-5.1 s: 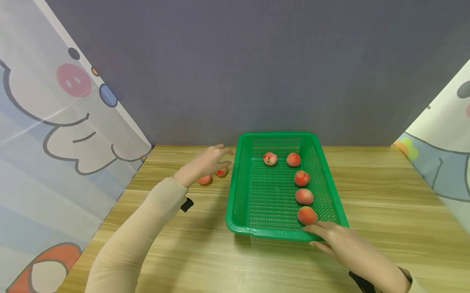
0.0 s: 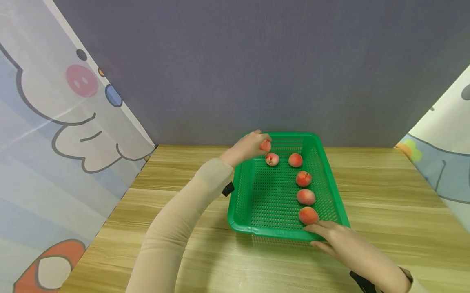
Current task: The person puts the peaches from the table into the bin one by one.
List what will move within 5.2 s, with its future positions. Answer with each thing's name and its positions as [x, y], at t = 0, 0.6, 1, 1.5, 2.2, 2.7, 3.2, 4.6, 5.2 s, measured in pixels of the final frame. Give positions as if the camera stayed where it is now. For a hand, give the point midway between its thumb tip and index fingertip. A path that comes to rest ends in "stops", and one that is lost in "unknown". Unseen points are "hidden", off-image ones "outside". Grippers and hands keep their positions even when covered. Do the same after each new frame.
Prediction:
pink peach: [265, 146] [276, 153] [278, 160] [280, 168] [276, 175] [276, 176] [276, 177] [272, 177] [272, 177]
left hand: [271, 147] [280, 155] [283, 161] [283, 168] [279, 176] [279, 175] [282, 173] [282, 178] [282, 173]

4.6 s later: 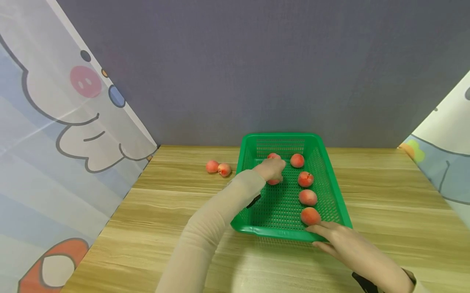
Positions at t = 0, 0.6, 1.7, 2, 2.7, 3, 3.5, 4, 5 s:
left hand: [283, 179] [284, 174] [260, 160] [250, 156] [224, 155] [217, 159] [214, 164] stops

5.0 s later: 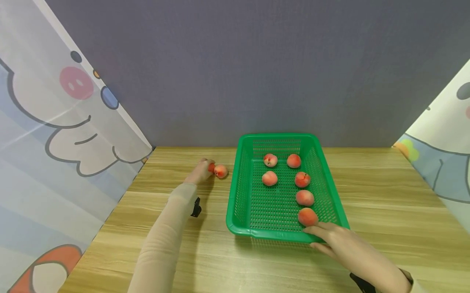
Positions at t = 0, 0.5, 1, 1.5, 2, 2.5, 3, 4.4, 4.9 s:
pink-red peach: [211, 168] [210, 168] [206, 166] [207, 161] [210, 159] [218, 157] [230, 153] [275, 168] [279, 181]
left hand: [211, 168] [209, 169] [206, 167] [207, 163] [211, 159] [219, 157] [233, 155] [279, 172] [283, 185]

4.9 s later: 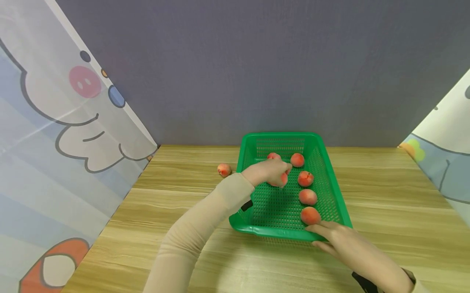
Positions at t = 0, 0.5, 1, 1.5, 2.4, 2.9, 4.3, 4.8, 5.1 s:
pink-red peach: [282, 179] [281, 187] [275, 195] stops
left hand: [285, 183] [288, 191] [287, 194] [286, 196] [285, 196] [284, 199] [262, 167] [249, 155] [236, 151]

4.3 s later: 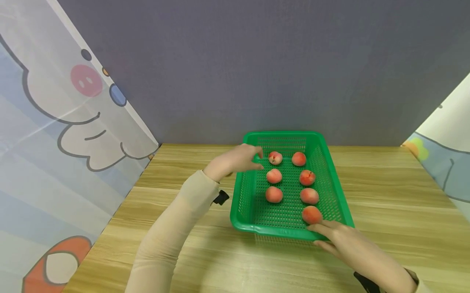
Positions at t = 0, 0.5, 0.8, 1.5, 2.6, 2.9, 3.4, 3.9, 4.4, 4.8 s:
red and yellow peach: [226, 170] [226, 170] [226, 170] [226, 170] [227, 168] [227, 168] [228, 167] [225, 162] [226, 155] [232, 154]
left hand: [263, 166] [250, 154] [237, 150] [231, 161] [228, 167] [228, 167] [228, 167] [224, 163] [227, 156] [234, 154]

